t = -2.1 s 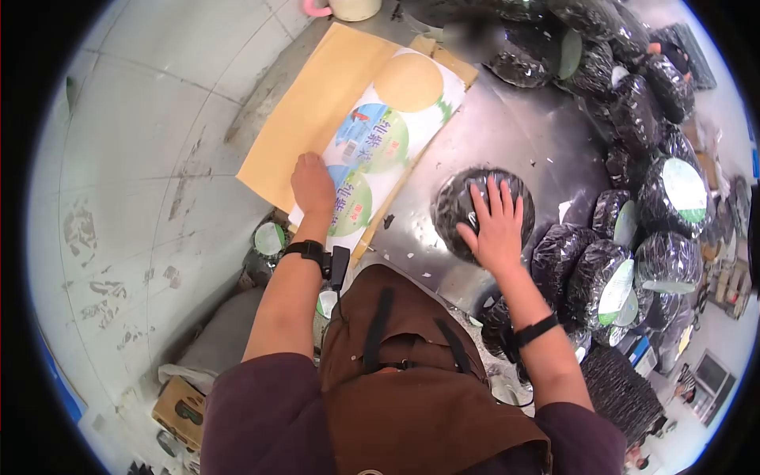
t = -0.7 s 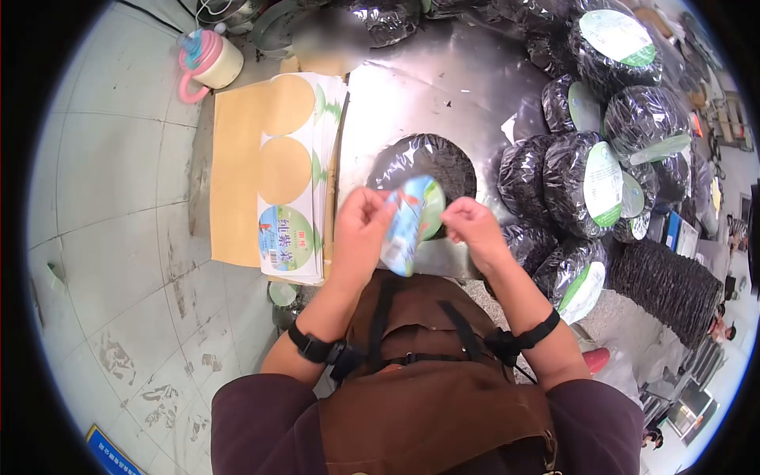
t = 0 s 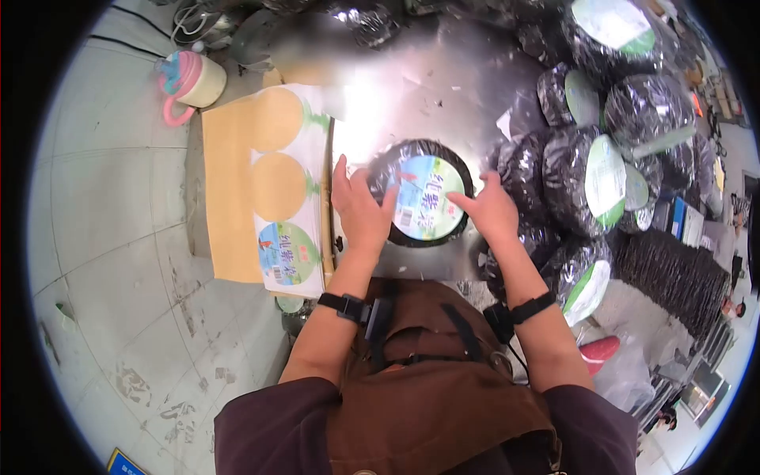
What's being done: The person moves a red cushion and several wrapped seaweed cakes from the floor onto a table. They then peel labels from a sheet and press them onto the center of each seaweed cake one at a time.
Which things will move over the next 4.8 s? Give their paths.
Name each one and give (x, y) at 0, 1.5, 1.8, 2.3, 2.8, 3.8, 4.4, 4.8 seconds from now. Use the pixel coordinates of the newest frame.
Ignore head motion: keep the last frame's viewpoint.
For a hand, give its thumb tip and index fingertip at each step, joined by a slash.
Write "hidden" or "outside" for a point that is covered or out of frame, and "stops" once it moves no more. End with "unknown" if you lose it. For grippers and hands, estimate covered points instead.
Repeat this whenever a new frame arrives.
wrapped seaweed cake: hidden (388, 207) (369, 220) (375, 211) outside hidden hidden hidden
round printed label: (287, 252) (292, 249) (333, 280) (384, 213) outside hidden hidden hidden
label backing sheets: (275, 185) (273, 192) (259, 198) (259, 198) (258, 181) (267, 190) stops
left hand: (391, 188)/(372, 172) (257, 255)/(256, 259) (301, 283)/(301, 287) (338, 216)/(322, 210) (256, 224)/(239, 205) (254, 186)/(252, 192) (266, 187)/(258, 194) (249, 192)/(250, 193)
right hand: (451, 198)/(478, 177) (426, 216)/(443, 187) (399, 281)/(404, 226) (415, 214)/(436, 181) outside (426, 209)/(446, 175) (434, 246)/(448, 202) (441, 236)/(453, 192)

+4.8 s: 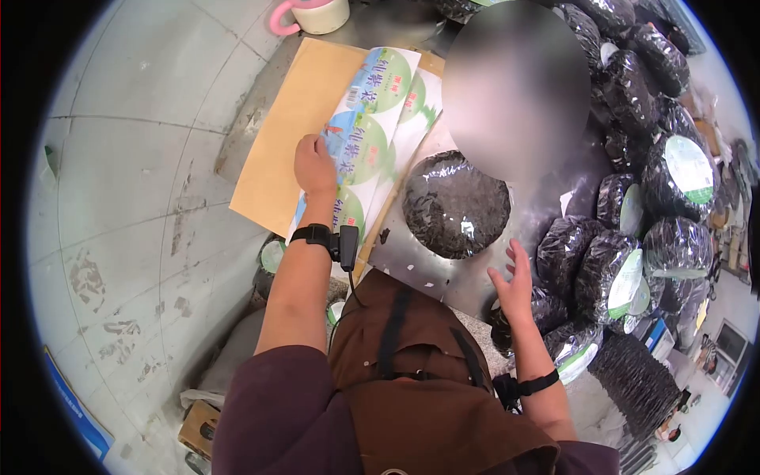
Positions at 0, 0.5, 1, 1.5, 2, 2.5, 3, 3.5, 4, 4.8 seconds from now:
wrapped seaweed cake: hidden hidden (576, 36) (563, 39) (465, 178) (467, 173) (467, 173) (467, 173) (469, 184) hidden
round printed label: (355, 147) (472, 209) (463, 205) hidden hidden hidden hidden hidden hidden hidden
round printed label: (343, 214) (343, 214) (343, 214) (334, 224) (329, 218) (327, 216) (331, 222) (473, 203) (477, 182) hidden
left hand: (323, 141)/(321, 142) (441, 194)/(436, 195) (450, 206)/(451, 168) (311, 205)/(300, 191) (295, 214)/(290, 210) (293, 210)/(291, 202) (301, 216)/(300, 214) (438, 175)/(429, 178) (451, 178)/(452, 140) (251, 132)/(227, 110)
right hand: (488, 272)/(515, 239) (487, 224)/(490, 216) (488, 203)/(495, 194) (563, 33)/(601, 25) (465, 254)/(456, 218) (447, 302)/(441, 274) (430, 299)/(422, 271) (490, 220)/(491, 213) (502, 190)/(512, 182) outside

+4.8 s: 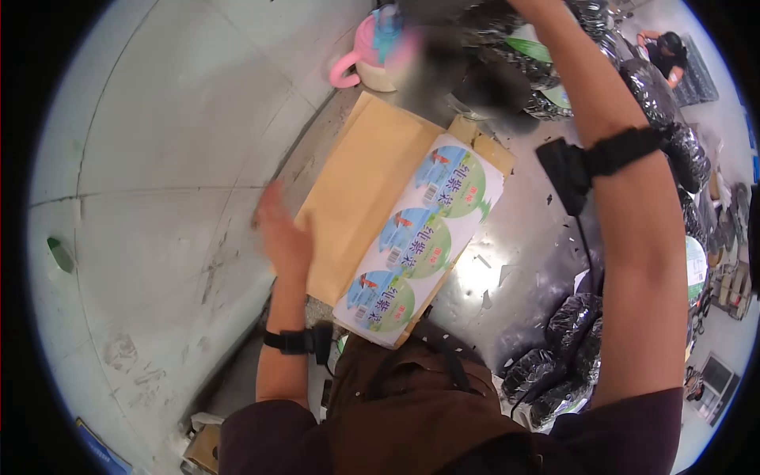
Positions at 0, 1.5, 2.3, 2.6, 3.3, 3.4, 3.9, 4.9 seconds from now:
wrapped seaweed cake: hidden (520, 285) (524, 287) (524, 287) (524, 290) (518, 286) (647, 141) hidden
round printed label: hidden (449, 178) (458, 183) (477, 193) (527, 293) (520, 290) (644, 139) hidden
label backing sheets: (404, 226) (389, 226) (402, 229) (413, 239) (430, 249) (430, 249) (401, 226) (396, 233)
left hand: (313, 213)/(286, 186) (418, 152)/(409, 158) (430, 154)/(416, 157) (452, 179)/(448, 177) (509, 277)/(505, 264) (512, 290)/(518, 266) (403, 303)/(401, 267) (351, 288)/(346, 287)
right hand: outside (529, 339)/(554, 308) (531, 339)/(549, 313) (532, 341)/(552, 315) (541, 298)/(561, 282) (534, 297)/(557, 280) (681, 189)/(676, 163) (489, 362)/(487, 340)

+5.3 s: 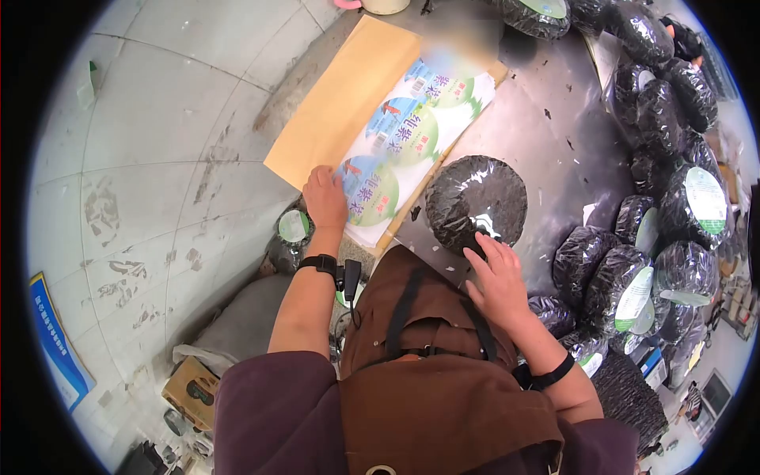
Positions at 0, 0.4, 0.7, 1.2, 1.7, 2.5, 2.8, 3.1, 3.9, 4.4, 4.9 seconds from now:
wrapped seaweed cake: (476, 205) (476, 205) (476, 205) (478, 208) (484, 165) (486, 188) hidden hidden hidden hidden hidden
wrapped seaweed cake: (534, 14) (534, 14) (534, 14) (534, 14) (534, 14) (534, 14) (534, 14) (535, 10) (510, 207) (504, 210) (513, 197)
round printed label: (366, 190) (407, 205) (492, 229) (482, 211) hidden hidden hidden hidden hidden hidden hidden
round printed label: (404, 131) (404, 131) (404, 131) (404, 131) (404, 136) (403, 137) (404, 137) (406, 136) (473, 179) (509, 214) (510, 203)
left hand: (336, 175)/(332, 175) (402, 222)/(398, 223) (467, 200)/(461, 197) (462, 209)/(474, 175) (384, 116)/(375, 109) (369, 114)/(365, 117) (371, 112)/(365, 117) (374, 111)/(368, 114) (462, 172)/(457, 175) (499, 181)/(492, 176) (456, 152)/(456, 126)
right hand: (473, 283)/(469, 250) (472, 275)/(482, 233) (507, 237)/(512, 228) (504, 218)/(519, 202) (511, 131)/(520, 116) (507, 200)/(525, 156) (655, 21)/(642, 27) (558, 14)/(551, 29) (518, 247)/(539, 212) (534, 226)/(546, 219) (550, 181)/(565, 162)

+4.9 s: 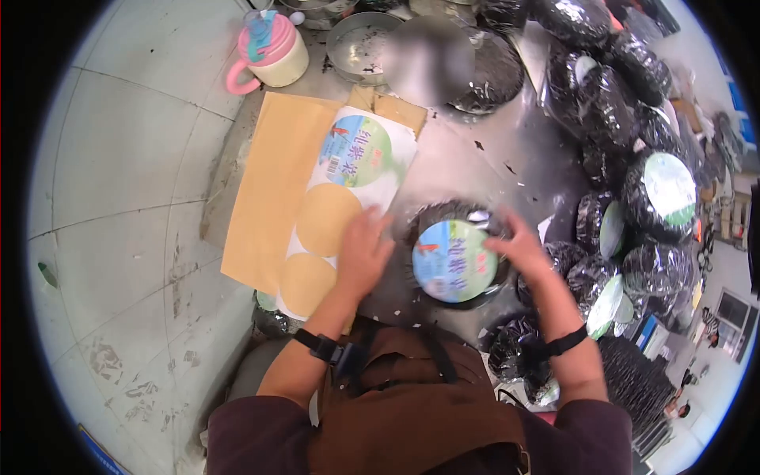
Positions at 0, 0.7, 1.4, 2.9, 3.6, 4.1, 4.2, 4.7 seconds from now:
wrapped seaweed cake: (481, 71) (462, 114) (470, 268) hidden hidden hidden hidden hidden
wrapped seaweed cake: (590, 303) (590, 303) (590, 303) (584, 287) (427, 291) (439, 294) (439, 294) (434, 284)
round printed label: (355, 151) (357, 149) (463, 284) hidden hidden hidden hidden hidden
round printed label: hidden hidden hidden (314, 281) (318, 283) (433, 315) (439, 297) (430, 285)
left hand: (385, 238)/(379, 211) (319, 141)/(318, 146) (441, 276)/(435, 277) (286, 275)/(278, 268) (291, 283)/(287, 283) (401, 311)/(395, 312) (408, 294)/(401, 296) (400, 275)/(404, 249)
right hand: (489, 236)/(504, 202) (468, 152)/(479, 110) (486, 286)/(488, 279) (604, 304)/(595, 298) (441, 351)/(434, 323) (458, 319)/(463, 310) (463, 303)/(473, 291) (459, 290)/(472, 262)

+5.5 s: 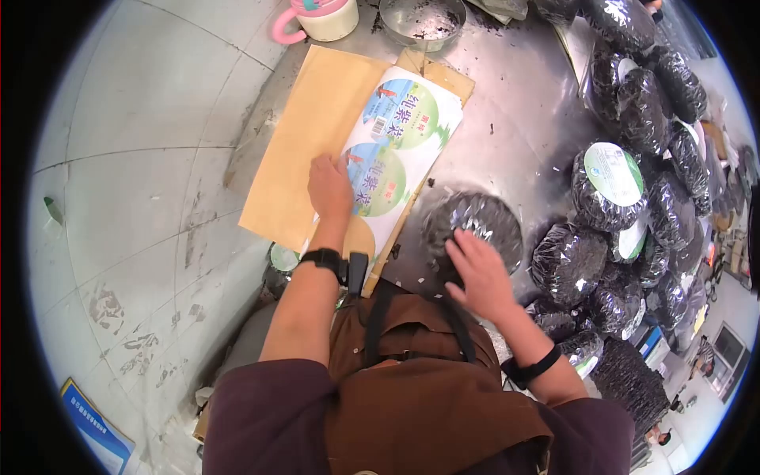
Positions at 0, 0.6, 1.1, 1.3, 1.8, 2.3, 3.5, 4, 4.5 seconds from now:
wrapped seaweed cake: (471, 235) (476, 265) (490, 265) (490, 265) (480, 253) hidden hidden hidden hidden
wrapped seaweed cake: (608, 185) (608, 185) (608, 185) (608, 185) (608, 185) (608, 185) (490, 222) (492, 230) (486, 229)
round printed label: (374, 179) (373, 176) (472, 262) (478, 263) (469, 255) hidden hidden hidden hidden
round printed label: (403, 113) (403, 113) (403, 113) (403, 113) (403, 113) (403, 114) (418, 114) (493, 252) (488, 234)
left hand: (339, 161)/(333, 165) (350, 177)/(346, 176) (451, 255)/(448, 259) (459, 257)/(455, 259) (447, 250)/(460, 231) (362, 115)/(353, 113) (393, 112)/(389, 112) (471, 231)/(462, 232) (472, 231)/(486, 204)
right hand: (457, 278)/(460, 236) (468, 312)/(470, 280) (518, 271)/(522, 260) (505, 276)/(508, 265) (492, 264)/(508, 245) (669, 167)/(676, 167) (491, 252)/(511, 215) (507, 263)/(516, 245) (510, 238)/(520, 220)

